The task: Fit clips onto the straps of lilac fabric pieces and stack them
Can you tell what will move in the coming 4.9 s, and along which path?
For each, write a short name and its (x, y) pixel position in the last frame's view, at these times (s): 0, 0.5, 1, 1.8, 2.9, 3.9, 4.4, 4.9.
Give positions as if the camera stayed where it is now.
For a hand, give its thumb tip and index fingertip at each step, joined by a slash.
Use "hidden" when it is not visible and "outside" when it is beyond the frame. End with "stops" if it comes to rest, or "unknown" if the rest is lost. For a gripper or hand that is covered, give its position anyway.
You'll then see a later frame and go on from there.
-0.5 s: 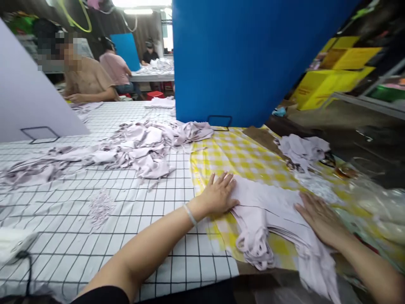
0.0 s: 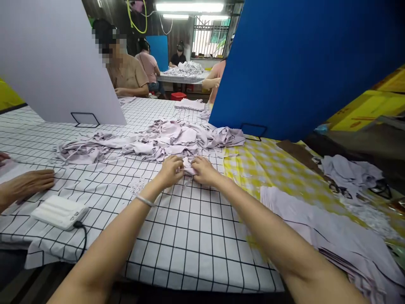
lilac fabric piece with straps: (188, 166) (201, 218) (205, 223) (227, 236) (230, 217) (218, 240) (227, 294) (205, 229)
left hand: (183, 170)/(184, 170) (189, 183)/(187, 179) (198, 222)/(199, 215) (196, 222)/(200, 219) (232, 202)/(237, 200) (216, 224)/(235, 215) unknown
right hand: (193, 175)/(186, 171) (233, 205)/(229, 197) (211, 221)/(211, 225) (259, 198)/(257, 193) (256, 189)/(245, 192) (257, 207)/(245, 203) outside (201, 228)/(201, 213)

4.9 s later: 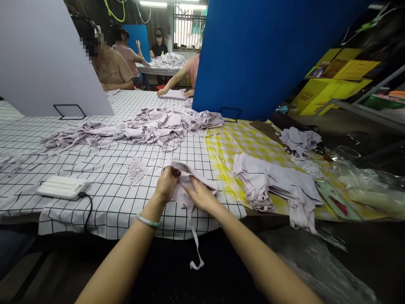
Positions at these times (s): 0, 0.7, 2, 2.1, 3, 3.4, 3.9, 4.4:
left hand: (175, 159)/(181, 157) (162, 166)/(171, 160) (160, 172)/(160, 175) (161, 171)/(161, 172) (179, 188)/(178, 172) (179, 192)/(183, 181) (217, 210)/(226, 205) (222, 211)/(227, 215)
right hand: (185, 181)/(186, 174) (202, 187)/(195, 183) (218, 183)/(217, 182) (217, 184)/(215, 184) (216, 177)/(213, 168) (225, 207)/(226, 215) (242, 235)/(237, 221) (237, 169)/(236, 171)

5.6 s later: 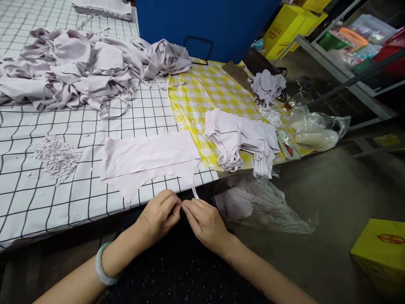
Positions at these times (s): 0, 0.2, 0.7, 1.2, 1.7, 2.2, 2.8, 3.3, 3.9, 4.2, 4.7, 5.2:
lilac fabric piece with straps: (151, 159) (152, 157) (149, 154) (145, 152) (143, 152) (147, 155) (156, 163) (144, 169) (121, 169) (125, 163) (136, 161) (148, 158)
left hand: (179, 204)/(181, 209) (179, 204)/(181, 211) (169, 165)/(176, 162) (166, 158)/(170, 160) (167, 159)/(168, 162) (168, 154)/(175, 149) (131, 160)/(144, 155) (127, 213)/(132, 204) (124, 209)/(130, 208) (102, 186)/(106, 183) (129, 194)/(134, 193) (135, 175)/(141, 172)
right hand: (185, 209)/(180, 210) (184, 207)/(180, 209) (183, 177)/(183, 185) (172, 161)/(174, 167) (170, 155)/(173, 161) (177, 167)/(180, 165) (173, 219)/(170, 217) (139, 244)/(138, 226) (103, 144)/(107, 145) (102, 182)/(116, 196) (131, 193)/(139, 207) (142, 178)/(141, 185)

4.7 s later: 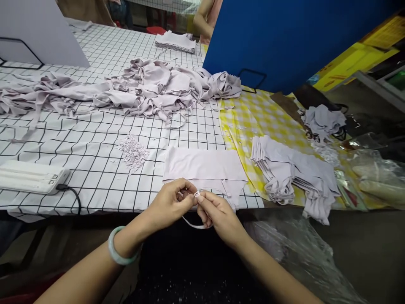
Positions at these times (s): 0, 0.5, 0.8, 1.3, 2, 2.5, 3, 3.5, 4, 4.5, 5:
lilac fabric piece with straps: (202, 169) (204, 168) (203, 166) (205, 165) (204, 167) (201, 169) (234, 163) (350, 180) (296, 159) (293, 163) (290, 162)
left hand: (194, 197)/(196, 196) (188, 179)/(194, 178) (187, 172)/(190, 174) (187, 172)/(189, 175) (185, 183)/(190, 171) (171, 153)/(168, 147) (182, 146)/(179, 146) (314, 143)/(297, 140) (274, 136)/(274, 132) (285, 153)/(283, 141) (222, 151)/(221, 137)
right hand: (196, 196)/(198, 211) (199, 184)/(197, 191) (194, 176)/(191, 181) (195, 172)/(192, 176) (196, 191)/(190, 201) (237, 159)/(242, 161) (313, 161)/(310, 154) outside (345, 160)/(343, 160) (316, 163)/(311, 153) (238, 118)/(232, 115)

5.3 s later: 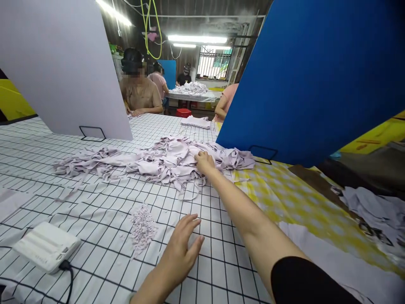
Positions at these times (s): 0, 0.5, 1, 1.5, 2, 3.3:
lilac fabric piece with straps: (197, 157) (249, 177) (217, 256) (209, 252) (212, 257) outside
left hand: (201, 239)/(202, 220) (207, 185)/(204, 186) (200, 262)/(200, 251) outside outside (172, 272)/(181, 264)
right hand: (196, 161)/(193, 156) (276, 128)/(274, 130) (247, 270)/(251, 260) (244, 271)/(241, 273) (242, 272)/(241, 274) outside

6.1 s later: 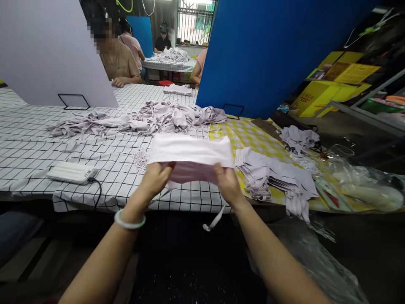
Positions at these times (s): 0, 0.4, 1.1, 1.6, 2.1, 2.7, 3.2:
lilac fabric piece with straps: (191, 156) (188, 174) (198, 174) (196, 176) (194, 173) (195, 172) (200, 173)
left hand: (172, 169)/(170, 176) (181, 186)/(172, 187) (173, 164)/(168, 163) (170, 162)/(169, 164) (165, 162)/(166, 150) (210, 183)/(221, 178) (225, 206)/(230, 202)
right hand: (216, 167)/(207, 167) (209, 170)/(209, 180) (226, 168)/(230, 169) (219, 163)/(223, 166) (217, 160)/(220, 155) (223, 208)/(220, 208) (256, 225)/(248, 227)

